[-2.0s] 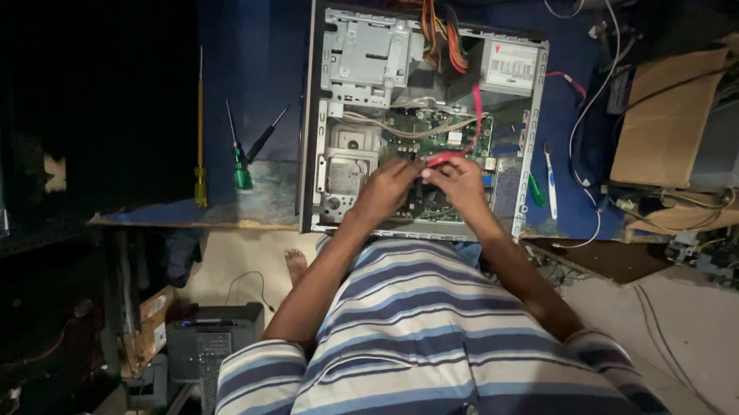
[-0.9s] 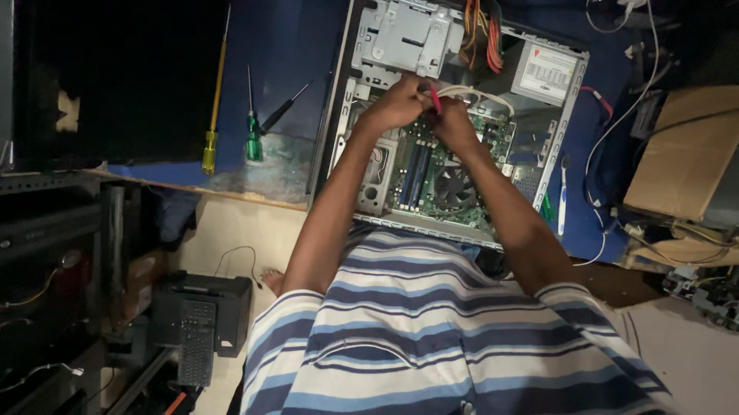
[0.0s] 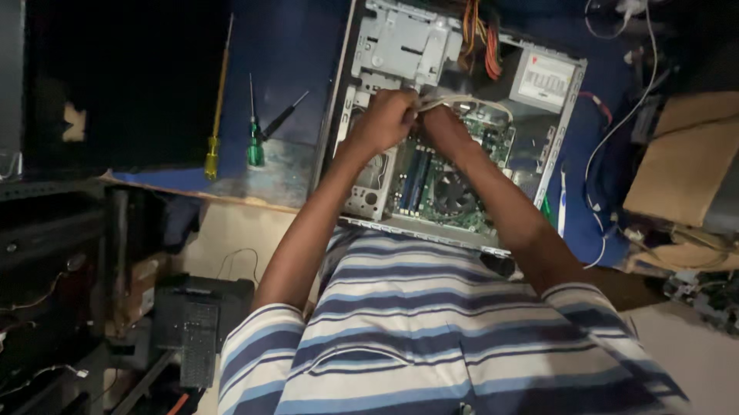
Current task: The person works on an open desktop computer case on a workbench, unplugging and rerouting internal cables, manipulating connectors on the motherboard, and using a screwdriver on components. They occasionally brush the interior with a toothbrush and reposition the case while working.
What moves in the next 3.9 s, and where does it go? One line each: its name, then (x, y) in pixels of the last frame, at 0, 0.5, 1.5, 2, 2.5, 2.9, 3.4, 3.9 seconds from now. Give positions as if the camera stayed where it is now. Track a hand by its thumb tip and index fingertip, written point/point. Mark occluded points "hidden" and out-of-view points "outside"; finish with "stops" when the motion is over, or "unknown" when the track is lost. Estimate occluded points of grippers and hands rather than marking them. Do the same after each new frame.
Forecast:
red SATA cable: (435, 109) (440, 106) (422, 120) (427, 130) stops
red SATA cable with white label: (598, 104) (598, 104) (598, 104) (598, 104) (593, 86) (617, 110) (583, 254) (483, 212)
grey cable bundle: (448, 99) (444, 106) (447, 115) (448, 125) stops
left hand: (411, 114)/(420, 108) (408, 122)/(407, 117) (405, 112)/(397, 113) (383, 157)/(368, 160) (396, 178)/(390, 175) (407, 180)/(407, 168) (561, 240)/(584, 239) (478, 179)/(482, 166)
right hand: (415, 123)/(412, 119) (432, 117)/(426, 106) (420, 121)/(423, 123) (591, 133)/(588, 128) (535, 107)/(535, 102) (562, 126)/(568, 117) (544, 264)/(548, 253) (560, 183)/(569, 185)

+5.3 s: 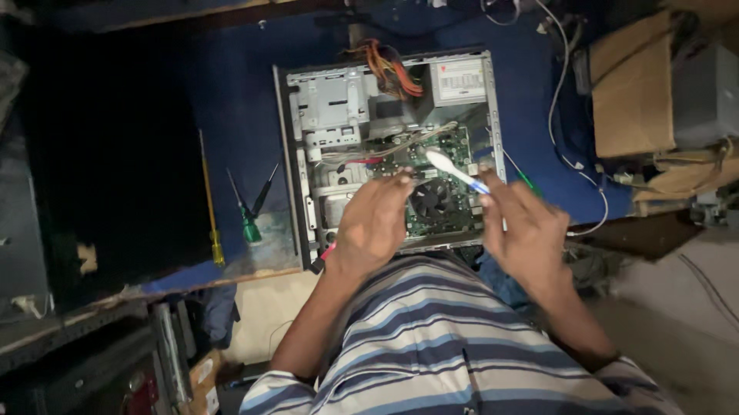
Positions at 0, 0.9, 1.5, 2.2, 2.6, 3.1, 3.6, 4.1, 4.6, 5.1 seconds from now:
red SATA cable with white label: (328, 250) (386, 219) (403, 210) (436, 238) (396, 228) (378, 201) (368, 199) (362, 189) (306, 214) (379, 184)
white and blue toothbrush: (464, 178) (447, 215) (445, 186) (451, 191) (439, 198) (448, 185) (434, 188) (418, 185) (460, 166) (439, 167)
left hand: (401, 190)/(406, 179) (406, 215)/(394, 171) (448, 305)/(489, 294) (408, 182)/(411, 160) (397, 180)/(389, 164) (399, 187)/(364, 148) (389, 182)/(356, 143) (382, 180)/(348, 138) (380, 196)/(366, 195) (378, 186)/(345, 139)
right hand: (486, 201)/(479, 179) (482, 204)/(466, 182) (432, 211)/(417, 221) (415, 209)/(410, 200) (456, 202)/(449, 186) (457, 198)/(448, 174) (449, 197)/(440, 168) (436, 198)/(428, 166) (478, 189)/(469, 155) (455, 176)/(445, 143)

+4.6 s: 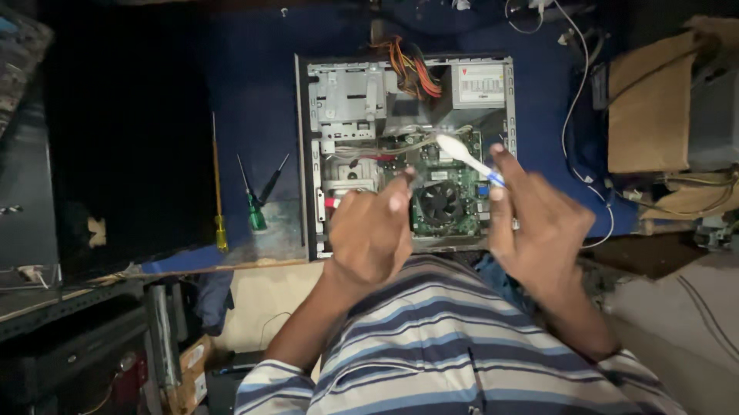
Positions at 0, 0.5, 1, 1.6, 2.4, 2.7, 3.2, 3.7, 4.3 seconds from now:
red SATA cable: (385, 157) (385, 157) (385, 157) (385, 157) (385, 157) (385, 157) (385, 157) (386, 153) (384, 133)
red SATA cable with white label: (334, 203) (399, 179) (347, 195) (367, 265) (418, 226) (444, 190) (450, 180) (454, 169) (443, 161)
white and blue toothbrush: (480, 168) (458, 169) (557, 135) (560, 165) stops
left hand: (400, 192)/(394, 189) (396, 182)/(367, 133) (358, 187)/(349, 167) (381, 200)/(381, 199) (382, 208)/(396, 198) (372, 179)/(376, 162) (396, 184)/(402, 174) (374, 147)/(383, 136) (398, 128)/(401, 107)
right hand: (498, 193)/(491, 158) (475, 179)/(468, 144) (565, 154)/(563, 138) (511, 192)/(510, 186) (399, 211)/(397, 192) (414, 176)/(407, 171) (417, 176)/(413, 170) (414, 160)/(411, 155) (406, 153)/(404, 151)

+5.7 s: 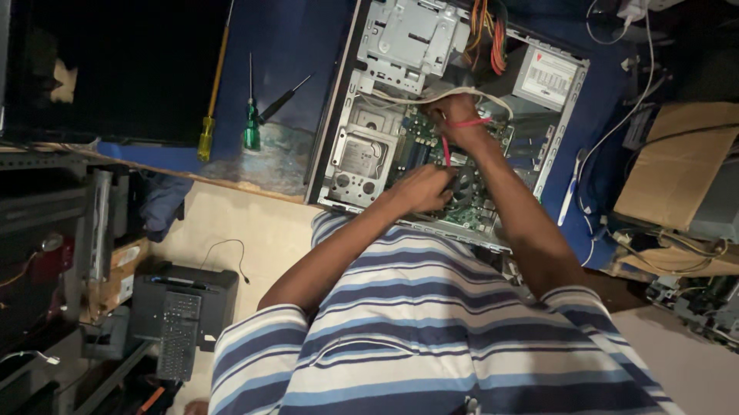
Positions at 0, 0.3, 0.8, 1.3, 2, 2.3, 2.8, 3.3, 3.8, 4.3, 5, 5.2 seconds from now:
red SATA cable with white label: (455, 129) (453, 131) (448, 149) (447, 148) (448, 156) (449, 149) (450, 146) (448, 139) (446, 134) (456, 145) stops
grey cable bundle: (439, 97) (439, 97) (439, 97) (439, 97) (439, 97) (439, 97) (439, 97) (439, 97) (480, 109) (475, 126) stops
left hand: (450, 194)/(453, 177) (447, 195)/(447, 182) (448, 195)/(451, 178) (449, 192)/(456, 177) (443, 196)/(448, 178) (443, 194)/(449, 176) (429, 192)/(448, 174) (430, 179)/(433, 172) (454, 110)/(457, 107) (433, 93)/(438, 90) (426, 111)/(442, 88) (424, 129)/(426, 105)
right hand: (430, 113)/(426, 107) (431, 116)/(424, 110) (436, 125)/(423, 107) (430, 125)/(421, 113) (420, 124)/(410, 105) (419, 126)/(409, 108) (441, 146)/(442, 129) (449, 127)/(444, 131) (443, 101)/(433, 111) (470, 118)/(474, 112) (446, 92)/(446, 83) (446, 90)/(452, 77)

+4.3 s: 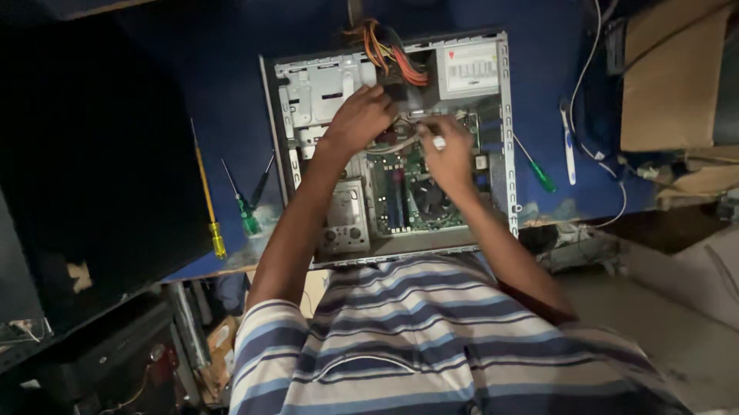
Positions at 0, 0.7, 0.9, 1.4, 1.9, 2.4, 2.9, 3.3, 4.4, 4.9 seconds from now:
left hand: (383, 119)/(387, 114) (382, 140)/(387, 113) (390, 154)/(383, 131) (391, 181)/(390, 162) (287, 113)/(269, 91) (286, 110)/(265, 95) (286, 116)/(262, 93) (287, 120)/(262, 95) (287, 116)/(257, 94) (304, 115)/(268, 88)
right hand: (424, 128)/(426, 120) (395, 111)/(391, 104) (395, 110)/(394, 96) (393, 93)/(387, 81) (386, 89)/(389, 80) (379, 107)/(377, 93) (384, 106)/(375, 91) (380, 110)/(376, 96) (383, 99)/(378, 89) (395, 92)/(387, 85)

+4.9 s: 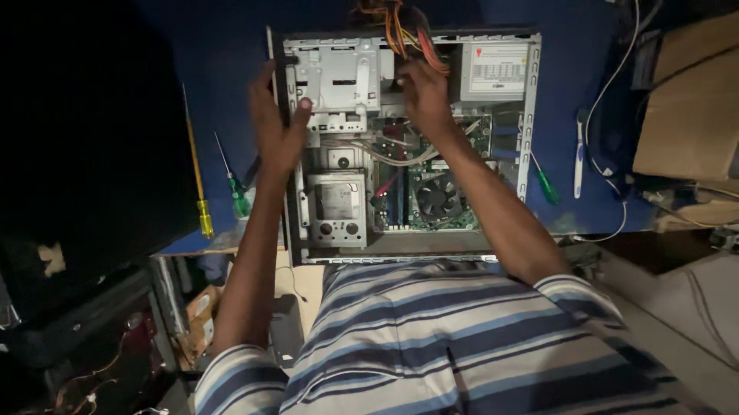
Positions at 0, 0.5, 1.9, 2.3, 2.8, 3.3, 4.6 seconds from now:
left hand: (310, 98)/(272, 63) (316, 103)/(277, 66) (297, 97)/(269, 66) stops
right hand: (408, 81)/(402, 73) (404, 83)/(404, 75) (425, 82)/(414, 86) (407, 81)/(404, 78) (400, 96)/(391, 78) (400, 93)/(390, 74) (399, 97)/(390, 80)

